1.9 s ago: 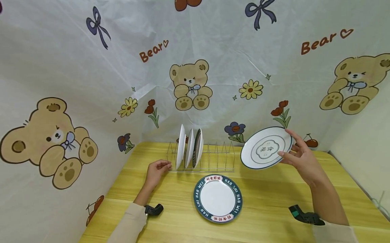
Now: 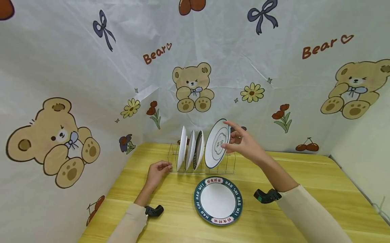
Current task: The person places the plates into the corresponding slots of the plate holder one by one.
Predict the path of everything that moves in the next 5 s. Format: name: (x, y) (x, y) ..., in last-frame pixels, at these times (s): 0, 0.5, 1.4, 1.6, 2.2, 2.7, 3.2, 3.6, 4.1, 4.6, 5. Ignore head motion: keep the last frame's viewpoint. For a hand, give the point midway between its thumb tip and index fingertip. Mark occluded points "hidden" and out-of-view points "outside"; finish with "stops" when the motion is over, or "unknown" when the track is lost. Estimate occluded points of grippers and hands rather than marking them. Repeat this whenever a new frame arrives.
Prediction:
white plate with thin dark rim: (217, 143) (211, 143) (207, 148) stops
green-rimmed plate with lettering: (218, 200) (218, 200) (218, 200) (218, 200) (218, 200) (218, 200) (218, 200) (219, 201) (228, 201) (237, 200) (238, 189)
right hand: (226, 134) (215, 132) (210, 139) (213, 142) (226, 167) (232, 178) (237, 185) (235, 188) (241, 186) (245, 181) (247, 174)

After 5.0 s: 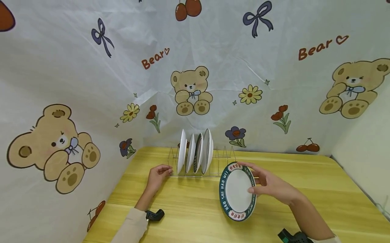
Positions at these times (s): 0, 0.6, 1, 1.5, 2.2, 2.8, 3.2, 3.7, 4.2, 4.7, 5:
green-rimmed plate with lettering: (238, 191) (238, 164) (230, 149) (221, 147) (217, 150) (215, 152) (216, 153) stops
right hand: (247, 176) (250, 155) (240, 140) (227, 137) (220, 141) (218, 143) (218, 145) (238, 142) (239, 158) (237, 164) (238, 162)

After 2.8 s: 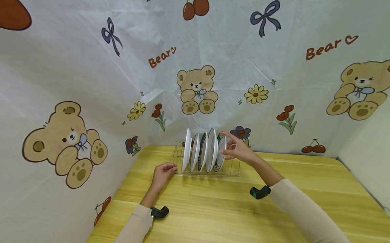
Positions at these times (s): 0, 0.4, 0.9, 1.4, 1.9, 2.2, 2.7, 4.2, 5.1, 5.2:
white plate with thin dark rim: (211, 150) (211, 150) (211, 150) (211, 150) (211, 150) (214, 150) (218, 150) (229, 149) stops
green-rimmed plate with lettering: (220, 151) (221, 152) (221, 152) (221, 152) (221, 152) (223, 152) (227, 151) (238, 149) (238, 146) (238, 145)
wire plate rack with plates: (207, 162) (207, 162) (207, 162) (207, 162) (207, 162) (208, 163) (210, 165) (212, 170) (214, 172) (215, 172)
left hand: (178, 168) (178, 168) (178, 168) (178, 167) (179, 168) (180, 169) (185, 178) (173, 164) (187, 175) (189, 178)
right hand: (223, 143) (223, 144) (243, 142) (243, 158) (241, 163) (242, 162) (246, 158) (248, 151) (243, 154) (244, 154)

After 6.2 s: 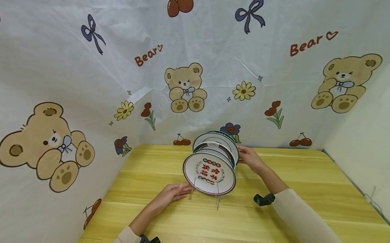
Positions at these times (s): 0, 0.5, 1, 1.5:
left hand: (189, 185) (179, 156) (190, 151) (192, 156)
right hand: (236, 149) (250, 152) (241, 158) (244, 159)

